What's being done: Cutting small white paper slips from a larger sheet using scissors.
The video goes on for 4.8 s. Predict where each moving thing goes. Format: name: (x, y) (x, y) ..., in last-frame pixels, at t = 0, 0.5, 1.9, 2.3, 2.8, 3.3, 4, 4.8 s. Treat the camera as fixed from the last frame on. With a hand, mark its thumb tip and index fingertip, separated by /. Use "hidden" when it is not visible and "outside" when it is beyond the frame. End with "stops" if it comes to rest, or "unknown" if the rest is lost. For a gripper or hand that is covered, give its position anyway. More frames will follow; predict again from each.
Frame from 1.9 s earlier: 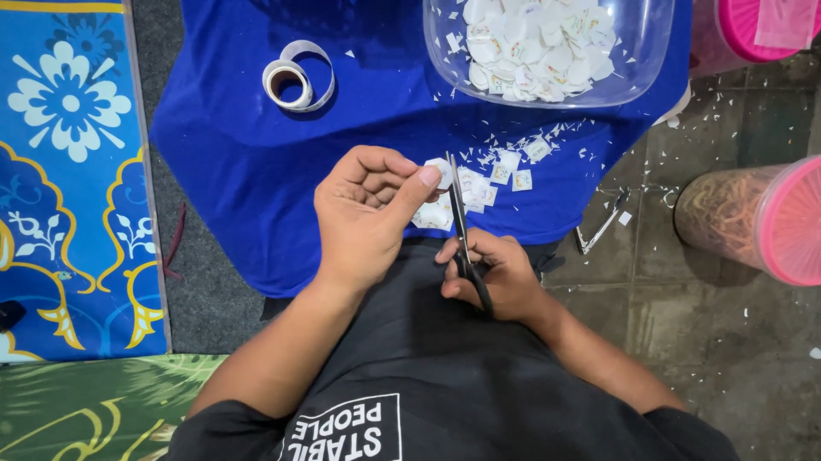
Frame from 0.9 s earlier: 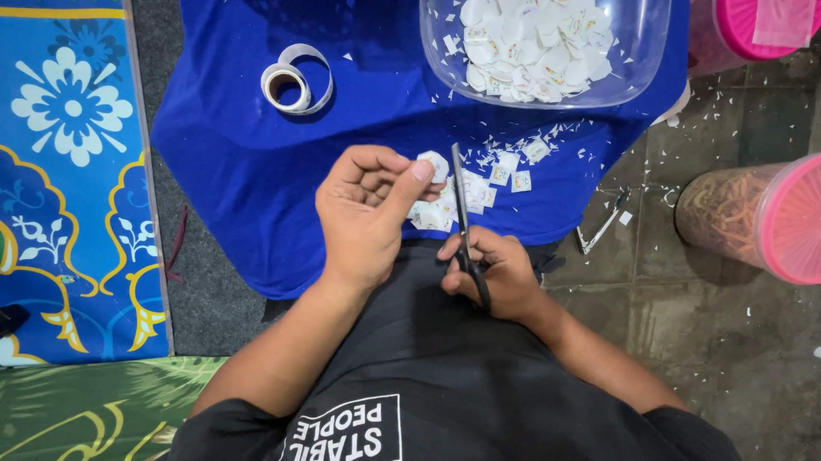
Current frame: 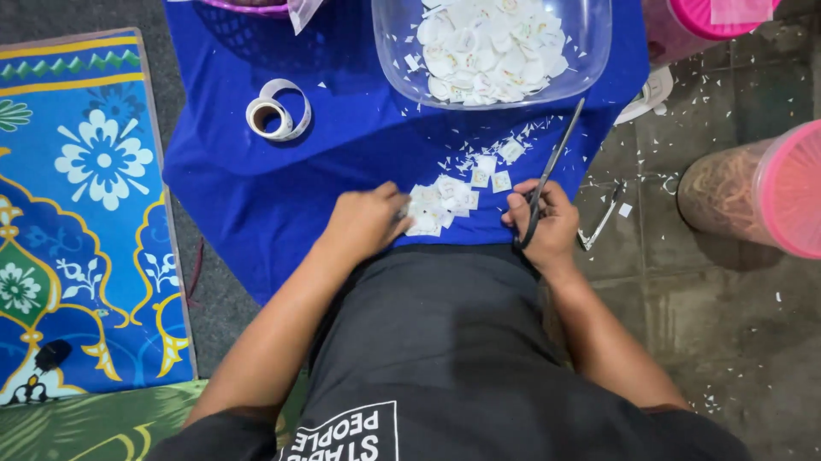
black-handled scissors: (543, 182) (538, 179) (513, 190) (466, 218) (435, 242) stops
white printed paper slip: hidden hidden (400, 195) (405, 174) (404, 179) (398, 182) (398, 180) (408, 184)
left hand: (406, 219)/(404, 201) (397, 202)/(400, 188) (403, 195)/(398, 192) (402, 184)/(395, 172) (398, 186)/(395, 169) (395, 187)/(391, 162) (395, 187)/(396, 173) (406, 194)/(403, 185)
right hand: (511, 194)/(517, 190) (506, 191)/(514, 186) (485, 199)/(494, 193) (440, 249)/(448, 228) (414, 307)/(414, 261) (414, 294)/(414, 256) (420, 311)/(414, 264) (413, 309)/(411, 265)

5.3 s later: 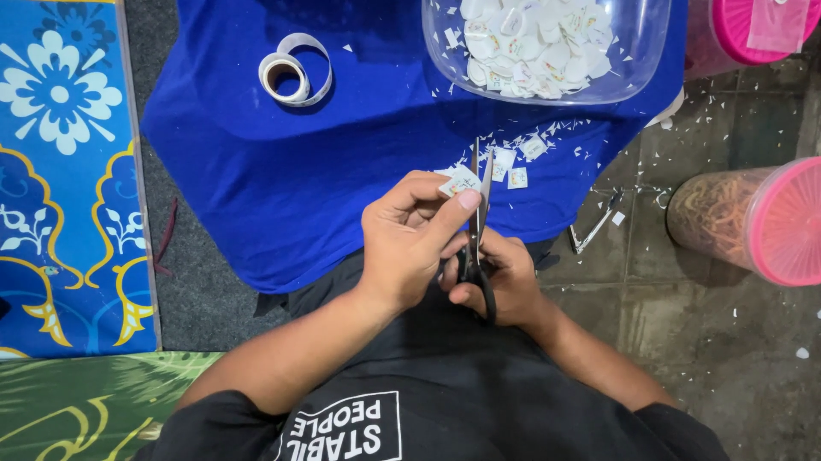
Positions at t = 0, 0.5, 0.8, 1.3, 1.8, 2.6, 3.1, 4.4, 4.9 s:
white printed paper slip: (460, 183) (465, 188) (466, 187) (459, 187) (458, 194) (437, 180) (450, 182) stops
left hand: (470, 194)/(462, 202) (473, 198)/(464, 206) (474, 198)/(466, 208) (467, 199)/(464, 196) (465, 208)/(459, 204) (445, 185)/(453, 177) (445, 192)/(430, 164) stops
right hand: (443, 299)/(442, 254) (447, 297)/(446, 256) (447, 296)/(447, 258) (452, 309)/(446, 262) (447, 306)/(445, 263) (440, 296)/(442, 260) (442, 290)/(443, 257) (440, 274)/(444, 252) (440, 275)/(445, 254)

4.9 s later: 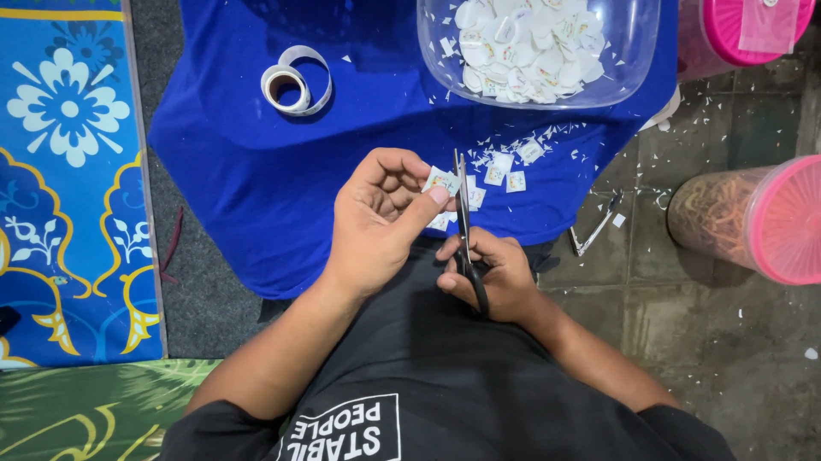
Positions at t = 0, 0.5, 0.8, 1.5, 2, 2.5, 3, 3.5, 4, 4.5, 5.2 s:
black-handled scissors: (464, 234) (466, 236) (467, 236) (484, 251) (478, 247) (473, 248) (470, 250) (470, 248) (468, 247) (467, 242) (456, 249)
white printed paper slip: (441, 183) (444, 183) (445, 184) (460, 200) (456, 204) (451, 202) (448, 203) (444, 201) (443, 199) (445, 199) (429, 205)
left hand: (441, 190)/(429, 170) (444, 191)/(431, 166) (443, 192)/(433, 162) (456, 209)/(437, 174) (449, 222)/(425, 182) (444, 221)/(421, 190) (441, 220)/(418, 189) (438, 218)/(425, 193) (436, 215)/(423, 189) (440, 213)/(430, 189) (422, 213)/(417, 177)
right hand: (437, 277)/(442, 256) (439, 291)/(440, 259) (440, 291)/(441, 260) (460, 331)/(449, 273) (455, 320)/(450, 271) (450, 316)/(448, 271) (447, 317)/(446, 272) (447, 313)/(446, 272) (444, 312)/(445, 271) (439, 300)/(446, 265) (433, 304)/(441, 272)

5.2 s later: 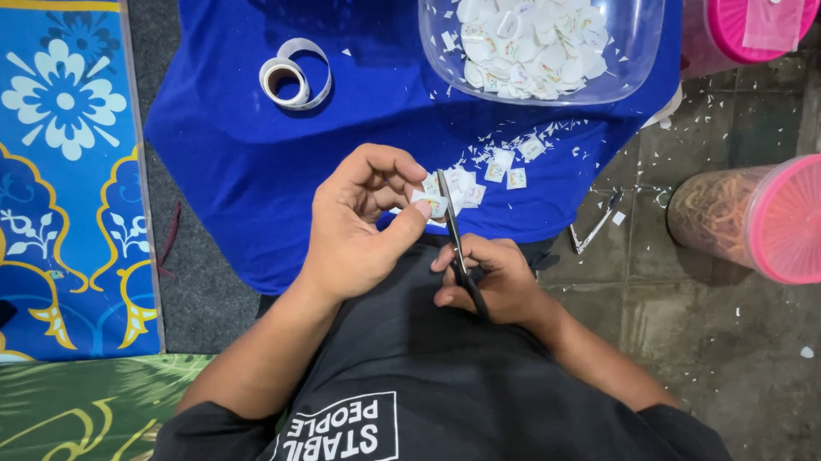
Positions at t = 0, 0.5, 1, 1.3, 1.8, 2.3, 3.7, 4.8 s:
black-handled scissors: (457, 247) (454, 247) (451, 247) (447, 242) (460, 236) (486, 202) (490, 191) (441, 209)
white printed paper slip: (430, 204) (424, 205) (419, 206) (416, 207) (431, 197) (566, 32) hidden hidden
left hand: (422, 211)/(418, 175) (417, 212)/(408, 175) (413, 211)/(403, 173) (408, 212)/(399, 172) (424, 205)/(408, 168) (556, 36)/(534, 28) (421, 202)/(423, 189) (414, 176)/(414, 163)
right hand: (432, 302)/(440, 270) (433, 306)/(436, 271) (440, 326)/(435, 276) (439, 320)/(435, 274) (441, 298)/(442, 265) (468, 238)/(467, 224) (461, 214)/(461, 204) (427, 239)/(433, 220)

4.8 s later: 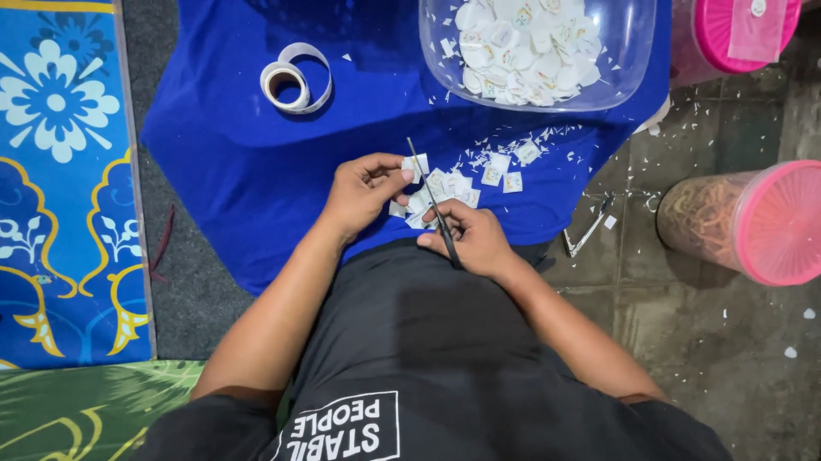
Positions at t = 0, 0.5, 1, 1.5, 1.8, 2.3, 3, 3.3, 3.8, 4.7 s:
black-handled scissors: (435, 209) (451, 201) (459, 200) (458, 200) (453, 199) (450, 200) stops
white paper slip with yellow mark: (416, 166) (420, 182) (435, 202) (434, 206) (429, 206) stops
left hand: (409, 177)/(408, 164) (411, 190)/(413, 176) (419, 211)/(427, 197) stops
right hand: (422, 238)/(428, 219) (430, 226)/(435, 210) stops

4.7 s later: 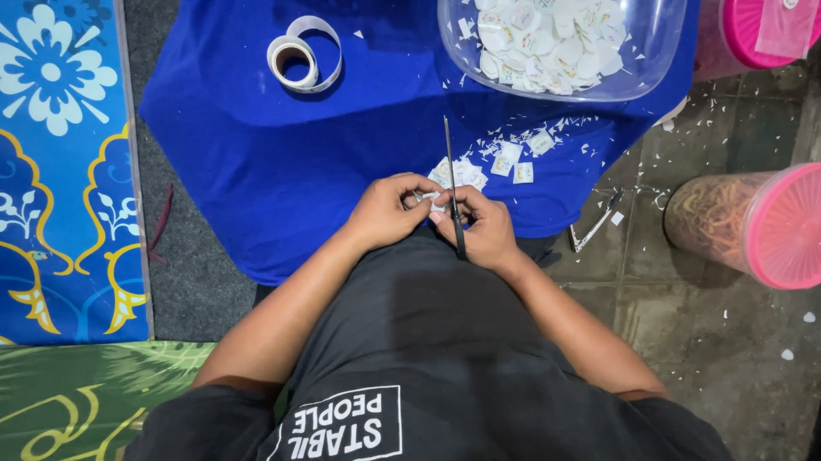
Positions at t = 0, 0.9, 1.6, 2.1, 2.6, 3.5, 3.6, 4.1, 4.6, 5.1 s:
black-handled scissors: (453, 191) (451, 192) (458, 191) (446, 194) (445, 194) (450, 194) (449, 195) (445, 200) (484, 180) (533, 171)
white paper slip with yellow mark: (431, 200) (432, 201) (435, 195) (422, 167) (418, 140) (425, 147) (423, 147) (415, 145) (427, 164) (466, 186)
left hand: (426, 207)/(436, 194) (425, 206)/(436, 195) (419, 197)/(429, 183) (419, 171)/(419, 154) (419, 158)/(417, 149) (422, 161)/(424, 159) (421, 162)/(423, 160) (414, 159)/(416, 157) (416, 180)/(420, 172) (451, 200)/(457, 178)
right hand: (436, 215)/(441, 204) (434, 217)/(440, 204) (439, 215)/(443, 202) (426, 233)/(435, 208) (428, 232)/(435, 208) (433, 231)/(438, 213) (433, 230)/(438, 214) (432, 236)/(437, 218) (449, 216)/(459, 196) (469, 203)/(492, 179)

